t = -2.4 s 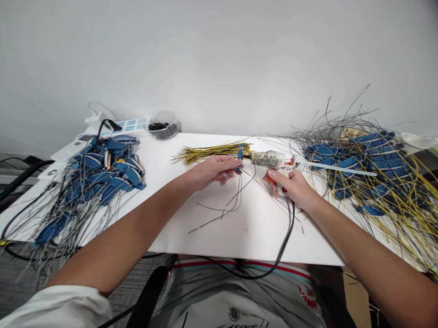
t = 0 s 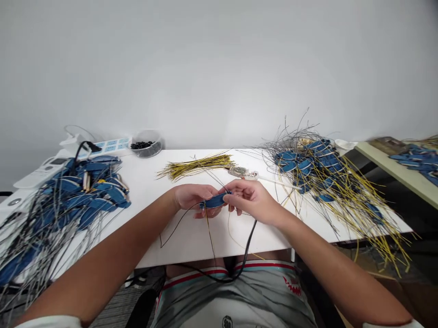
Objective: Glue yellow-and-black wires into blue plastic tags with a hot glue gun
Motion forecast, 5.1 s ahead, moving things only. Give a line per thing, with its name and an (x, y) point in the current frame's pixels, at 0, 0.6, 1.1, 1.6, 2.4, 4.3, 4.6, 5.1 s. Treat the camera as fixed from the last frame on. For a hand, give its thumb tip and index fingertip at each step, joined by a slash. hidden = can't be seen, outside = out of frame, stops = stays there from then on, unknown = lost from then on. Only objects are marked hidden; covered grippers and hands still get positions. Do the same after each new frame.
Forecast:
white hot glue gun: (246, 175) (246, 175) (246, 175) (246, 175) (246, 175) (244, 175) (248, 175) (246, 158)
blue plastic tag with wires: (216, 200) outside (315, 145) hidden hidden hidden hidden hidden
blue plastic tag with wires: hidden hidden hidden hidden hidden (134, 73) (216, 178) (215, 178)
left hand: (212, 196)/(215, 213) (209, 174)/(203, 176) (223, 168)/(215, 183) (228, 175)/(217, 191) (227, 182)/(218, 192) (167, 113)/(162, 113) (218, 175)/(213, 175) (204, 168)/(203, 164)
right hand: (225, 198)/(220, 193) outside (317, 149)/(319, 146) (232, 174)/(228, 172) (228, 187)/(233, 184) (237, 181)/(251, 184) (241, 182)/(255, 187) (241, 171)/(245, 167)

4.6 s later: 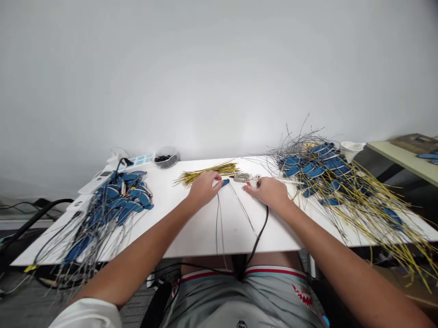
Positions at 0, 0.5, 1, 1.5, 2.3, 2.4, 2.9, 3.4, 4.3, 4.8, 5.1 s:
white hot glue gun: (250, 179) (248, 164) (248, 166) (245, 170) (244, 169) (244, 169) (245, 169) (257, 160) (257, 160) (258, 160) (271, 153)
yellow-and-black wire pair: hidden hidden hidden hidden hidden hidden (206, 167) (197, 141) (213, 156) (208, 134) (242, 151)
left hand: (223, 180)/(220, 181) (212, 175)/(212, 171) (201, 170)/(199, 168) (193, 184)/(186, 184) (195, 166)/(191, 163) (198, 167)/(194, 163) (195, 165)/(193, 164) (174, 136)/(170, 132) (191, 157)/(189, 158) (187, 129)/(183, 126) (223, 156)/(222, 156)
right hand: (245, 187)/(259, 191) (243, 176)/(248, 173) (244, 176)/(250, 183) (243, 178)/(249, 184) (242, 178)/(250, 184) (243, 178)/(250, 184) (243, 178)/(250, 184) (251, 167)/(252, 175) (252, 167)/(252, 173) (253, 167)/(253, 171) (260, 160)/(258, 161)

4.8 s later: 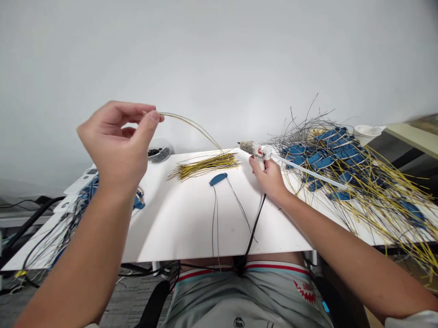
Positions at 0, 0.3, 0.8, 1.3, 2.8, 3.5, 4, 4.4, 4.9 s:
white hot glue gun: (257, 151) (272, 143) (291, 140) (253, 156) (245, 165) (248, 162) (250, 161) (248, 161) (245, 163)
yellow-and-black wire pair: (192, 123) (237, 142) (232, 155) (240, 174) (237, 179) (237, 179) (239, 178) (239, 178) (239, 183)
left hand: (161, 116)/(157, 113) (215, 149)/(214, 149) (208, 161)/(207, 161) unknown
right hand: (251, 160)/(251, 163) (259, 152)/(257, 153) (267, 149)/(273, 146) (245, 164)/(241, 166) (236, 179)/(239, 176) (235, 178)/(240, 177) (237, 177)/(241, 176) (239, 179)/(240, 178) (242, 186)/(242, 177)

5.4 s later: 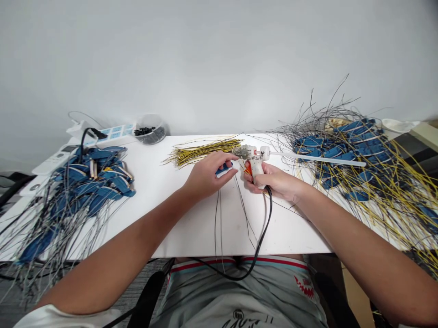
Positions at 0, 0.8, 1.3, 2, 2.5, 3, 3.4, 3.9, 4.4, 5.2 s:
white hot glue gun: (253, 157) (255, 155) (255, 155) (253, 159) (253, 158) (255, 156) (255, 156) (253, 160) (253, 162) (274, 140)
blue plastic tag with wires: (222, 170) (223, 169) (224, 167) (223, 167) (224, 167) (224, 167) (224, 167) (224, 167) (224, 168) (203, 160)
yellow-and-black wire pair: (248, 176) (252, 174) (252, 173) (252, 177) (252, 176) (253, 174) (253, 174) (253, 179) (253, 181) (265, 163)
left hand: (235, 171)/(237, 161) (237, 174)/(239, 164) (223, 161)/(212, 168) (227, 165)/(226, 156) (224, 162)/(224, 153) (221, 158)/(221, 151) (225, 164)/(218, 167) (224, 164)/(214, 170) (222, 165)/(214, 171) (194, 141)/(183, 159)
right hand: (255, 186)/(253, 177) (248, 170)/(250, 170) (249, 171)/(250, 170) (247, 169)/(255, 179) (247, 168)/(255, 178) (247, 167)/(252, 174) (247, 168)/(252, 174) (247, 172)/(253, 179) (246, 175)/(252, 181) (261, 152)/(263, 159)

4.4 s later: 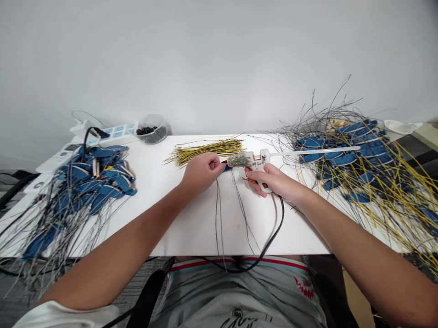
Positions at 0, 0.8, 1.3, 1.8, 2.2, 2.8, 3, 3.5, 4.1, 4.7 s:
white hot glue gun: (253, 162) (275, 141) (270, 144) (271, 142) (272, 142) (272, 141) (269, 142) (258, 150) (255, 152) (254, 155)
blue plastic tag with wires: (224, 168) (204, 159) (200, 161) (200, 161) (203, 161) (218, 169) (220, 171) stops
yellow-and-black wire pair: (253, 181) (266, 164) (263, 166) (264, 166) (265, 166) (265, 164) (263, 166) (249, 170) (246, 170) (245, 168)
left hand: (223, 165)/(214, 170) (195, 141)/(184, 159) (190, 155)/(192, 162) (190, 155)/(190, 160) (198, 155)/(204, 154) (220, 160)/(217, 158) (214, 150)/(213, 160) (226, 164)/(234, 156) (237, 170)/(235, 168) (234, 166)/(233, 167)
right hand: (247, 175)/(252, 181) (261, 152)/(264, 159) (258, 155)/(261, 161) (257, 160)/(260, 157) (256, 157)/(257, 158) (256, 157)/(257, 159) (255, 158)/(256, 160) (246, 165)/(248, 168) stops

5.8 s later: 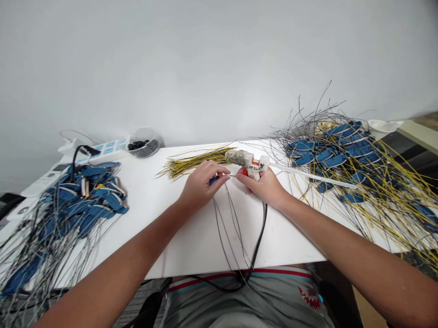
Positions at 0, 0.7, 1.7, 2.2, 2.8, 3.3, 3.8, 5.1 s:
white hot glue gun: (248, 163) (246, 163) (248, 161) (257, 155) (268, 148) (266, 150) stops
yellow-and-black wire pair: (238, 179) (237, 178) (237, 177) (247, 166) (254, 173) (252, 174) stops
left hand: (228, 178)/(229, 175) (228, 177)/(227, 179) (227, 179)/(227, 178) (196, 160)/(207, 164) (212, 168)/(209, 163) (213, 167)/(208, 173) (213, 170)/(209, 176) (219, 171)/(213, 170)
right hand: (238, 175)/(239, 177) (236, 176)/(238, 178) (237, 175)/(239, 178) (248, 163)/(246, 166) (258, 154)/(251, 163) (255, 156)/(251, 166) (255, 156)/(250, 167) (252, 159)/(251, 168)

